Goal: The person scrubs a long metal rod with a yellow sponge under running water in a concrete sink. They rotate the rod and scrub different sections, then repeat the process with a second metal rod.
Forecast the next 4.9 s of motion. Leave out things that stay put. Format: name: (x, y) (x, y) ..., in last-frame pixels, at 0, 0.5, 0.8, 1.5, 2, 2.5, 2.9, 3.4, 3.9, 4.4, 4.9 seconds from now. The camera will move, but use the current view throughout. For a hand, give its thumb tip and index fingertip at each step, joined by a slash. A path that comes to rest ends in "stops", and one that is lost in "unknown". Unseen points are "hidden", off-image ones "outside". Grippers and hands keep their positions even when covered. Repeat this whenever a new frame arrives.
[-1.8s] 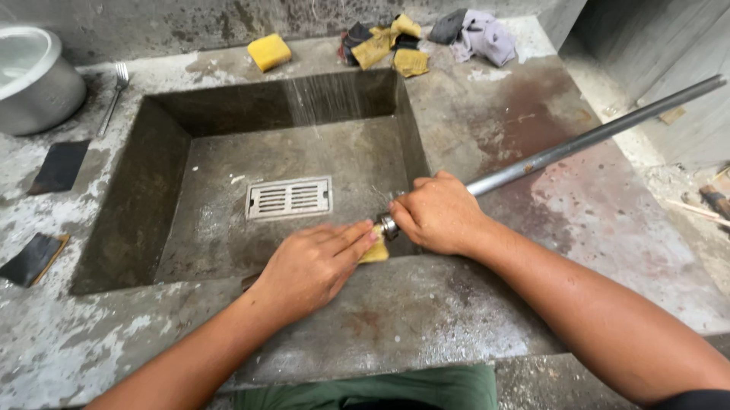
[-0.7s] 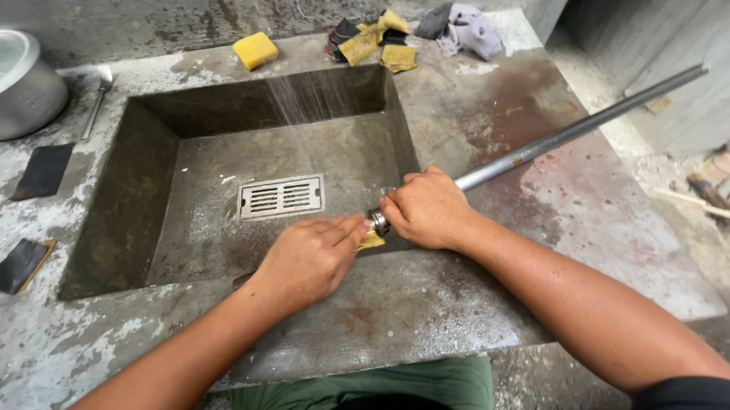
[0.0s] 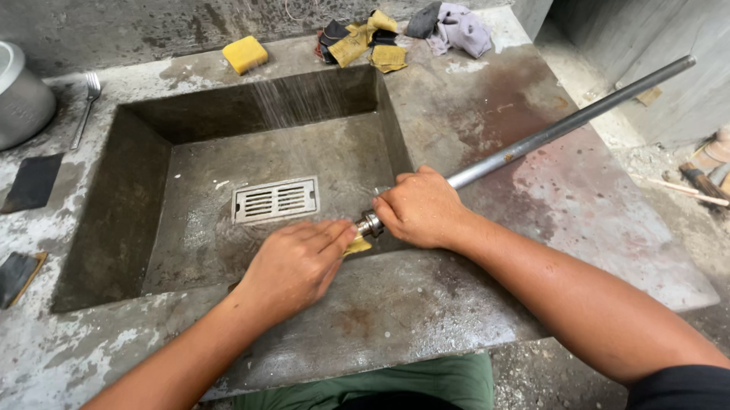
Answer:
yellow sandpaper piece: (357, 245) (364, 240) (364, 239) (345, 251) (351, 246) (366, 236) (358, 229) (365, 243) (357, 236) (350, 230) (364, 238)
left hand: (340, 258)/(351, 233) (343, 256)/(354, 230) (343, 254)/(354, 230) (329, 264)/(339, 239) (335, 258)/(345, 234) (346, 252)/(353, 234) (345, 245)/(351, 229) (348, 256)/(353, 230) (353, 239)/(357, 225) (345, 247)/(348, 231) (344, 258)/(348, 225)

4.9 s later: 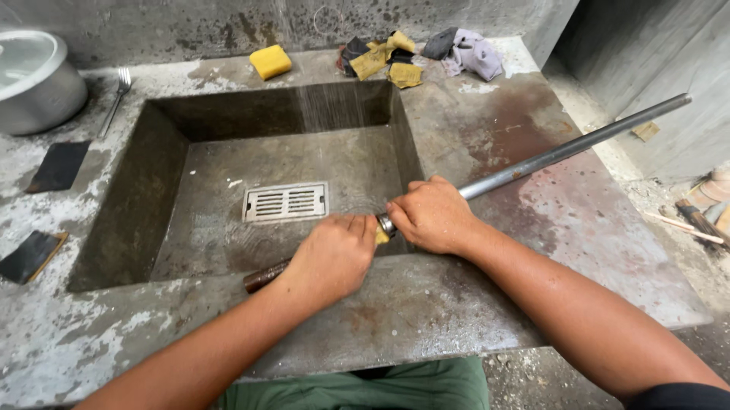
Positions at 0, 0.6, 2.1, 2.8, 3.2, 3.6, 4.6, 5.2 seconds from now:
long metal rod: (470, 191) (470, 191) (467, 193) (523, 165) (524, 168) (516, 172) (502, 169) (508, 169)
yellow sandpaper piece: (380, 236) (376, 231) (325, 271) (316, 189) (322, 206) (327, 217) (330, 211) (315, 212)
left hand: (359, 254)/(365, 223) (372, 247)/(369, 224) (318, 280)/(324, 253) (317, 206)/(319, 176) (319, 200)/(319, 188) (323, 230)/(326, 206) (341, 217)/(341, 192) (268, 108)/(257, 86)
right hand: (389, 209)/(406, 221) (389, 209)/(406, 221) (389, 209)/(406, 222) (437, 147)/(446, 166) (438, 153)/(442, 157) (435, 167)/(432, 142) (428, 164)/(426, 139) (429, 164)/(425, 137)

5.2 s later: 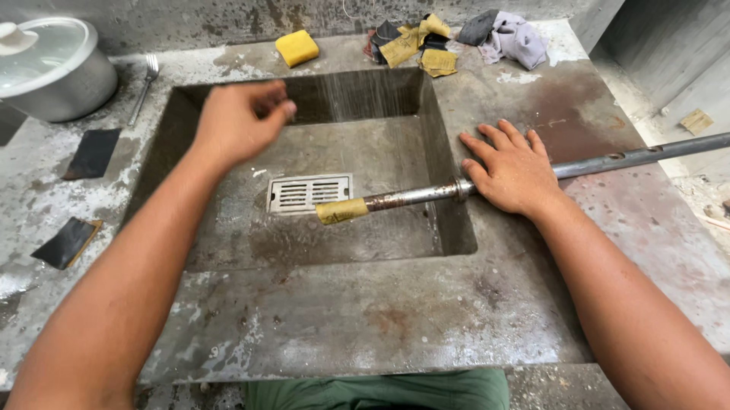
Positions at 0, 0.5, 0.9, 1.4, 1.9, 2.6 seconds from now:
yellow sandpaper piece: (341, 211) (341, 211) (341, 211) (355, 207) (347, 207) (358, 209)
left hand: (299, 103)/(288, 78) outside unknown

